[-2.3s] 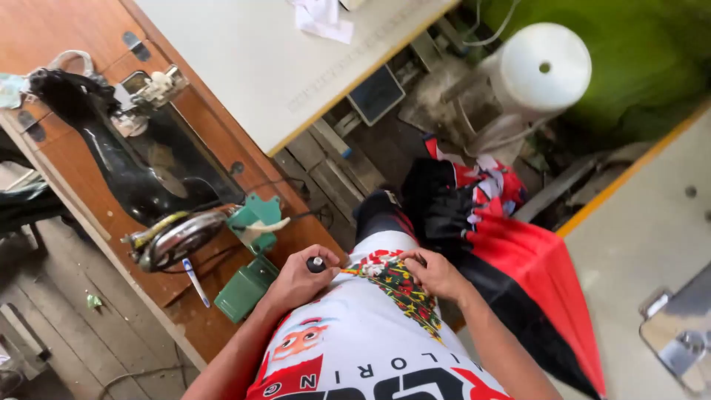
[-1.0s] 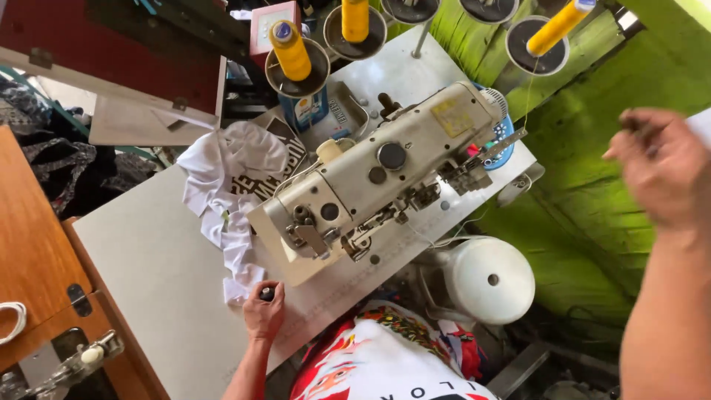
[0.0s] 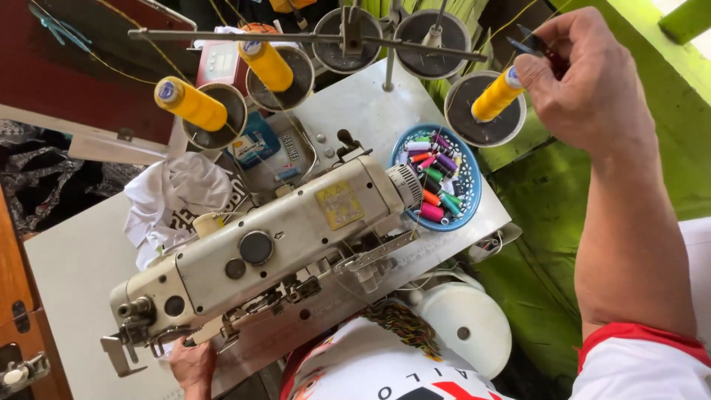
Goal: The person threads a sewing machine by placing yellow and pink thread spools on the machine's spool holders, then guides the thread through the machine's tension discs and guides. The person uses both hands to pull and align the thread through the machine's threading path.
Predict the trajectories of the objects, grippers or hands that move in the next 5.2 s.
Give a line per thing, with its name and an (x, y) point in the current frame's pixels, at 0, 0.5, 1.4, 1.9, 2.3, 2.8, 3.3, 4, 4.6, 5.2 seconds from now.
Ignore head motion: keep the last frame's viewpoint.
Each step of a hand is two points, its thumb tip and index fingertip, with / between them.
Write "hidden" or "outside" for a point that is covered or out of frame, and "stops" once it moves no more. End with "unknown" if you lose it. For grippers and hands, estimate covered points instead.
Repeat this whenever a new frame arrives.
black thread snips: (538, 49) (540, 57) (545, 71) (525, 60) (529, 70) (529, 56) (527, 54) (278, 10) hidden hidden
left hand: (203, 340)/(200, 334) (207, 330)/(200, 323) (306, 375)/(301, 377) (341, 334)/(338, 346) (319, 350)/(318, 358) (329, 340)/(328, 349) (324, 346)/(325, 352) (302, 376)/(307, 381) unknown
right hand: (521, 64)/(537, 50) (500, 61)/(509, 55) (529, 98)/(542, 82) (517, 90)/(526, 70) (523, 85)/(533, 80) (521, 83)/(537, 61) (518, 66)/(530, 67) (275, 23)/(285, 10) outside/(244, 9) (213, 37)/(221, 24)

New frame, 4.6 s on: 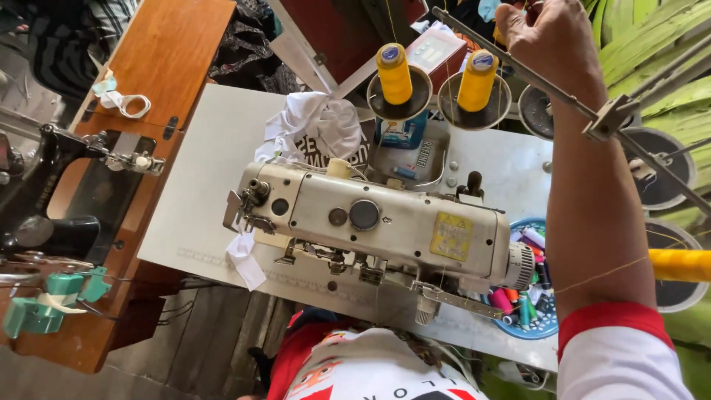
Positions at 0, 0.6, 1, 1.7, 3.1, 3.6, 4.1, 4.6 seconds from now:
black thread snips: hidden hidden (450, 17) (432, 10) (419, 8) outside (408, 6) (424, 27)
right hand: (504, 10)/(510, 28) (470, 35)/(482, 28) (435, 28)/(448, 20) (428, 21)/(438, 17) (414, 18)/(417, 10) (416, 8)/(424, 6) (404, 12)/(414, 15) (423, 43)/(429, 43)

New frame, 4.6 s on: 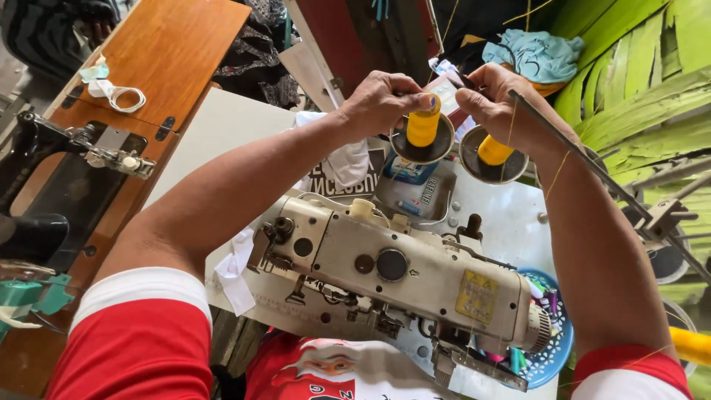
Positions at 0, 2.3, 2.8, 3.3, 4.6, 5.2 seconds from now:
yellow thread cone: (422, 120) (364, 101) (405, 231) outside (535, 353) (534, 341)
yellow thread cone: (495, 149) (617, 326) (593, 393) outside (596, 364) (596, 364)
yellow thread cone: (691, 346) (691, 346) (613, 368) (553, 386) (548, 301) (548, 301)
black thread snips: (462, 81) (656, 353) hidden hidden (598, 362) (596, 373)
black thread spool: hidden hidden (514, 320) (514, 320) (569, 363) (567, 361)
left hand: (434, 98)/(429, 104) (351, 100)/(366, 61) unknown
right hand: (460, 96)/(463, 96) (629, 317)/(654, 308) unknown

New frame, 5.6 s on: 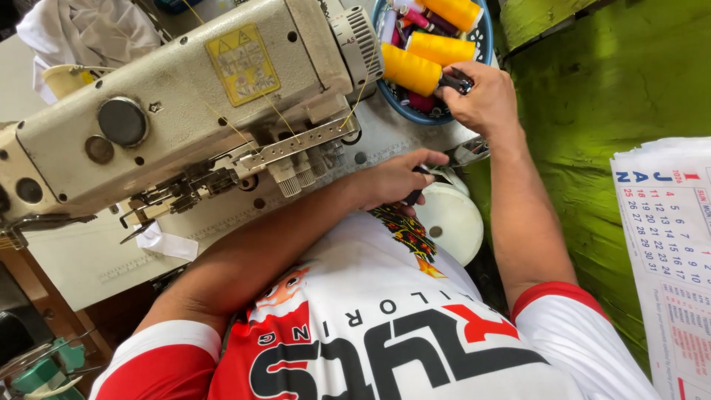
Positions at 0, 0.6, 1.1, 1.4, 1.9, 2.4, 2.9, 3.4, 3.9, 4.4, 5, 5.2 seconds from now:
pink thread spool: (420, 101) (420, 101) (420, 101) (429, 92) (412, 150) (405, 184) (351, 201) hidden hidden hidden (120, 300) (14, 306)
pink thread spool: hidden hidden hidden hidden hidden hidden hidden hidden hidden (431, 36) outside (436, 38)
left hand: (430, 176)/(447, 164) (429, 173)/(429, 177) (421, 143)/(415, 153) (416, 135)/(414, 145) (424, 142)/(419, 131) (423, 186)/(423, 172) (378, 210)/(377, 195) (298, 263)/(312, 248) (315, 238)/(331, 230) (264, 235)/(264, 210) (126, 292)/(134, 289) outside/(4, 293)
right hand: (442, 90)/(445, 70) (443, 71)/(443, 77) (414, 103)/(440, 89) (420, 97)/(442, 93) (438, 87)/(439, 68) (389, 38)/(396, 32) (393, 13)/(432, 33) outside (502, 137)/(494, 144) (421, 32)/(417, 37) outside (451, 23)/(420, 8)

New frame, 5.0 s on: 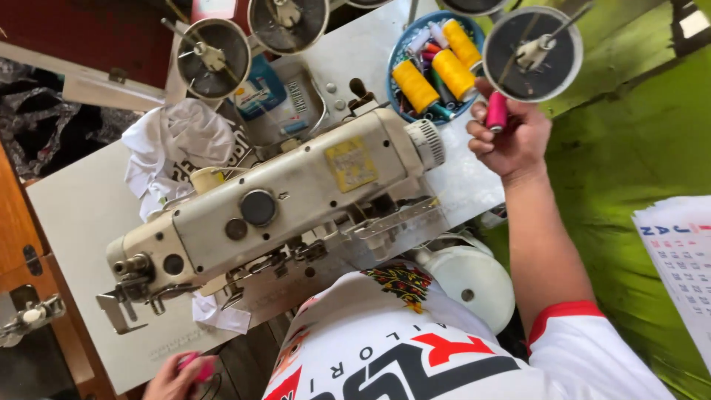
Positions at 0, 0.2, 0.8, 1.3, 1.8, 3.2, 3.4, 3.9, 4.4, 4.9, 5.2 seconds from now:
black thread spool: hidden hidden (28, 171) hidden hidden hidden hidden (47, 186) (49, 169) (291, 97) (409, 41)
pink thread spool: (197, 366) (114, 370) (19, 91) outside (176, 4) (194, 54) stops
pink thread spool: (497, 111) (476, 134) (366, 26) outside outside outside outside (283, 6) stops
left hand: (201, 357)/(203, 356) (99, 367)/(102, 360) (68, 109)/(38, 76) (184, 11)/outside (213, 23)/outside (148, 110)/(148, 116) (112, 142)/(108, 128) (65, 199)/(57, 145) (81, 184)/(69, 132) (302, 126)/(307, 81) (414, 49)/(434, 13)
right hand: (510, 102)/(477, 85) (489, 125)/(461, 116) (370, 31)/(359, 19) outside outside outside outside (358, 42)/(374, 29) (470, 74)/(467, 77) (479, 118)/(469, 116) (467, 75)/(458, 62)

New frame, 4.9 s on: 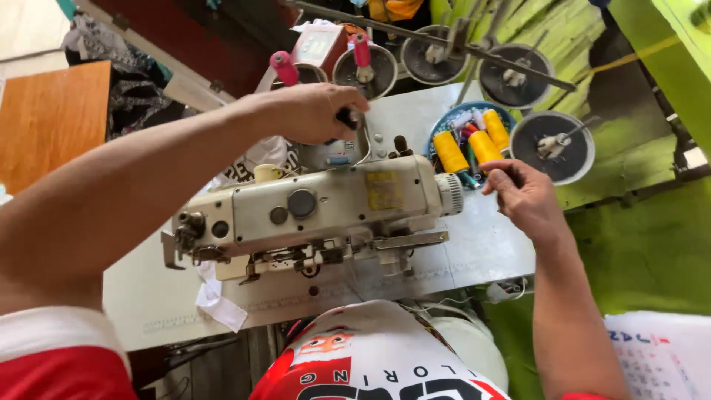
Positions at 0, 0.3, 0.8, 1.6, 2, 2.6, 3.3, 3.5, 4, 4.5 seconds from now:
black thread spool: (348, 118) (446, 99) (461, 99) (432, 110) (436, 123) (424, 115) (428, 96) (429, 109) (426, 141) (633, 148)
left hand: (350, 139)/(362, 110) (448, 106)/(469, 84) (455, 109)/(476, 76) (431, 115)/(450, 90) (421, 136)/(452, 105) (414, 130)/(444, 107) (436, 115)/(448, 78) (436, 127)/(452, 95) (416, 167)/(440, 120) (403, 158)/(426, 139)
right hand: (491, 172)/(484, 169) (486, 132)/(481, 124) (477, 116)/(486, 95) (461, 94)/(461, 100) (458, 106)/(456, 124) (486, 112)/(473, 108) (477, 135)/(478, 152) (504, 124)/(500, 117) (421, 150)/(436, 126) (588, 141)/(603, 125)

